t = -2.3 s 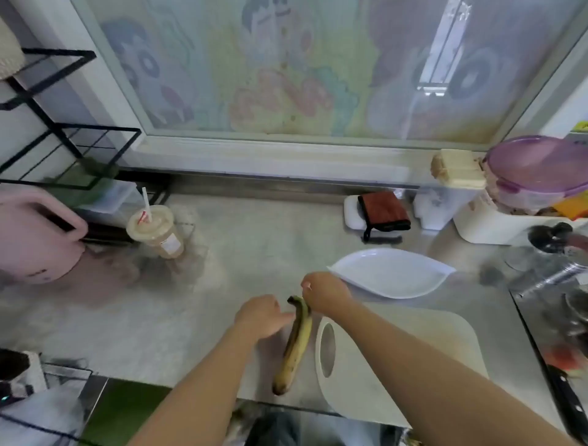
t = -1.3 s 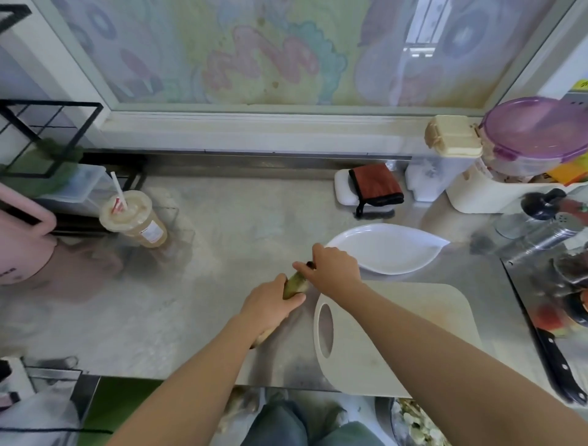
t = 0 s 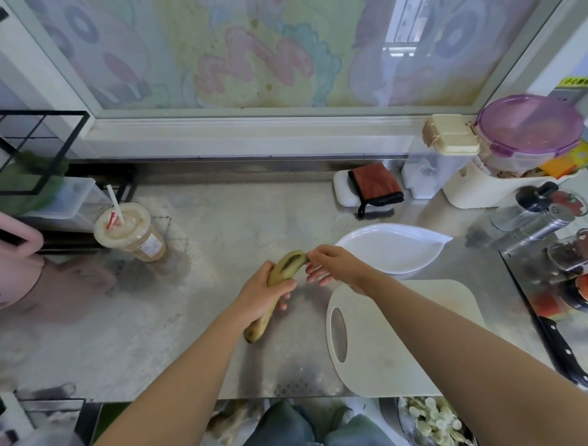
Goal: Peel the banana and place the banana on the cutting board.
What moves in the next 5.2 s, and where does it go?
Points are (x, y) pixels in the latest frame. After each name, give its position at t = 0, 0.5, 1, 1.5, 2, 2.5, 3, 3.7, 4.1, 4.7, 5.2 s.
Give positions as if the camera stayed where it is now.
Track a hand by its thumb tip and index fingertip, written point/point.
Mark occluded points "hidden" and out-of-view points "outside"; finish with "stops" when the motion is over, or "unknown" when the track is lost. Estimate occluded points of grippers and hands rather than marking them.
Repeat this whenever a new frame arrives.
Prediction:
banana: (271, 296) (271, 291) (275, 287) (276, 286) (282, 278) (278, 282) (276, 273) (275, 263) (275, 279) (249, 273) (284, 296)
yellow-green banana peel: hidden hidden hidden hidden hidden hidden hidden hidden hidden (263, 294) (263, 334)
left hand: (297, 282)/(285, 278) (283, 300)/(282, 294) (282, 300)/(280, 293) (282, 297)/(278, 283) (287, 285)/(288, 276) (286, 285)/(290, 275) (279, 280)/(282, 272) (279, 274)/(283, 263) (272, 251)/(290, 257) (230, 248)/(263, 257) (280, 265)/(299, 285)
right hand: (307, 254)/(306, 265) (304, 279)/(304, 290) (307, 283)/(303, 294) (303, 282)/(303, 296) (301, 274)/(298, 286) (306, 281)/(310, 288) (297, 275)/(298, 280) (293, 267)/(296, 269) (290, 250)/(300, 253) (313, 306)/(306, 317) (287, 245)/(285, 256)

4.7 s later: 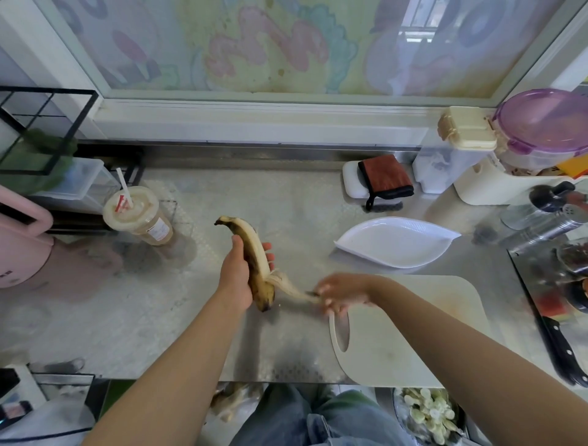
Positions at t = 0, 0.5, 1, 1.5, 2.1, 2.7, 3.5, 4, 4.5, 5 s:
banana: (255, 261) (290, 285) (295, 285) (290, 256) (268, 240) (260, 243) (256, 243) (259, 250) (266, 248) (270, 246)
yellow-green banana peel: (269, 283) (268, 323) (267, 325) (305, 256) (297, 255) (301, 262) (308, 264) (314, 257) (327, 257) (324, 256)
left hand: (237, 236)/(270, 246) (287, 255)/(305, 276) (295, 257)/(310, 287) (313, 272)/(294, 253) (282, 233)/(285, 236) (260, 228)/(267, 232) (271, 235)/(263, 236) (264, 237)/(266, 238) (273, 233)/(272, 235) (275, 235)/(277, 241)
right hand: (318, 297)/(311, 307) (295, 236)/(292, 246) (308, 245)/(309, 260) (312, 241)/(305, 242) (316, 247)/(313, 240) (310, 250)/(305, 253) (310, 253)/(313, 258) (310, 232)/(302, 247) (311, 253)/(315, 257) (319, 249)/(316, 247)

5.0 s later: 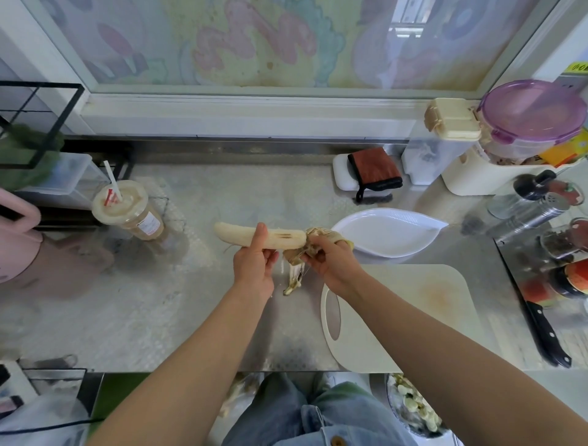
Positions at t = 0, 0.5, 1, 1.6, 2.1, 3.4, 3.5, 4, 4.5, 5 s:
banana: (261, 237) (245, 254) (232, 254) (218, 255) (210, 256) (258, 269) (258, 270) (259, 269) (261, 277) (263, 278)
yellow-green banana peel: (314, 246) (310, 239) (311, 257) (287, 269) (275, 267) (284, 288) stops
left hand: (265, 226)/(267, 232) (250, 241)/(249, 237) (240, 238)/(234, 239) (228, 239)/(228, 233) (214, 243)/(223, 233) (264, 257)/(276, 254) (264, 257)/(276, 254) (265, 255)/(265, 257) (266, 260)/(275, 267) (268, 263)/(270, 264)
right hand: (309, 239)/(307, 237) (311, 247)/(309, 240) (318, 242)/(304, 233) (308, 257)/(291, 253) (287, 244)/(282, 231) (273, 282)/(275, 284) (276, 271)/(277, 276) (270, 287)/(269, 291) (299, 238)/(299, 244) (287, 253)/(288, 235)

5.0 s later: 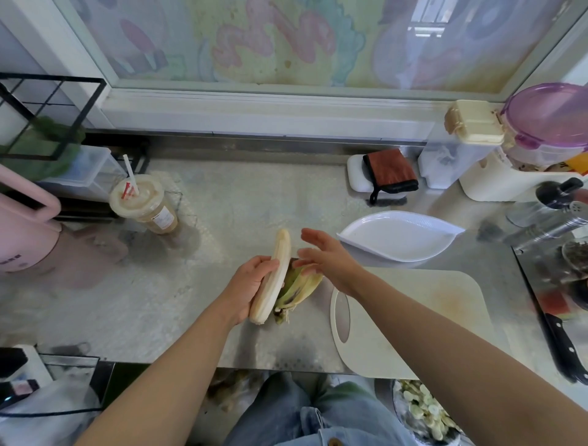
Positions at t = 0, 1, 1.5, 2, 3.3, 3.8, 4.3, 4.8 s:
banana: (274, 277) (253, 264) (274, 259) (268, 252) (268, 257) (270, 254) (236, 257) (241, 258)
left hand: (279, 262)/(281, 263) (250, 246)/(257, 250) (270, 242)/(278, 244) (258, 241)/(261, 243) (264, 239)/(269, 238) (267, 238)/(269, 235) (227, 247)/(229, 251) (230, 249)/(231, 253)
right hand: (298, 252)/(300, 235) (294, 267)/(294, 268) (276, 253)/(282, 256) (297, 246)/(295, 252) (283, 258)/(282, 261) (285, 255)/(286, 259) (314, 258)/(315, 266) (305, 268)/(295, 260)

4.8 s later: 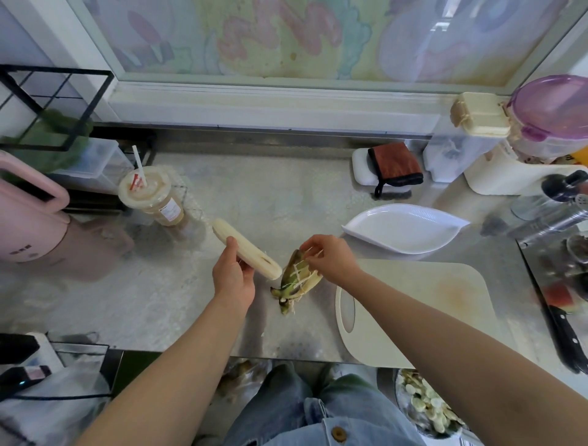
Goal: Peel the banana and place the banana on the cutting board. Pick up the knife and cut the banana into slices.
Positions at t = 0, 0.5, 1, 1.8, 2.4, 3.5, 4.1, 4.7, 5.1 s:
banana: (247, 249) (298, 254) (440, 304) (441, 305) (406, 304) stops
black-handled kitchen knife: (550, 307) (550, 307) (550, 307) (557, 291) (471, 313) (453, 302) stops
left hand: (236, 239)/(237, 244) (297, 236)/(303, 246) (444, 315)/(437, 294) (443, 314)/(445, 294) (409, 315)/(407, 295) (416, 316)/(420, 299) stops
right hand: (311, 259)/(301, 251) (354, 229)/(346, 231) (467, 292)/(458, 294) (550, 303)/(556, 299) (488, 330)/(494, 334) (464, 312)/(470, 319) (464, 313)/(469, 317) (462, 312)/(469, 322) (462, 313)/(471, 322)

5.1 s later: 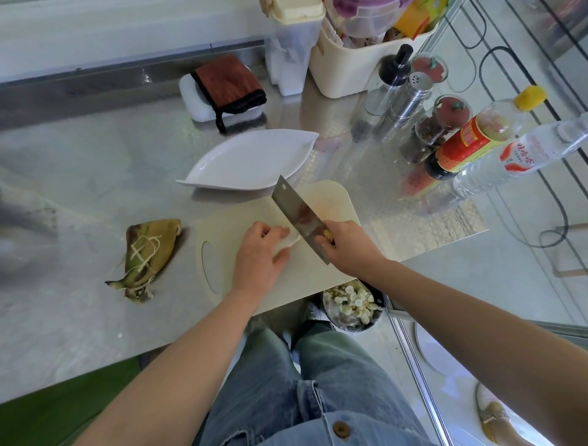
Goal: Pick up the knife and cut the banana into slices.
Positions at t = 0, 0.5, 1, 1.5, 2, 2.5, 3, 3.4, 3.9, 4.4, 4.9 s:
left hand: (285, 250)/(285, 232) (282, 250)/(279, 235) (284, 249)/(279, 238) (283, 249)/(279, 238) (283, 249)/(280, 238) (283, 249)/(280, 237) (283, 249)/(280, 237) (283, 249)/(280, 237) (283, 249)/(280, 237) (284, 249)/(280, 238) (277, 255)/(270, 241)

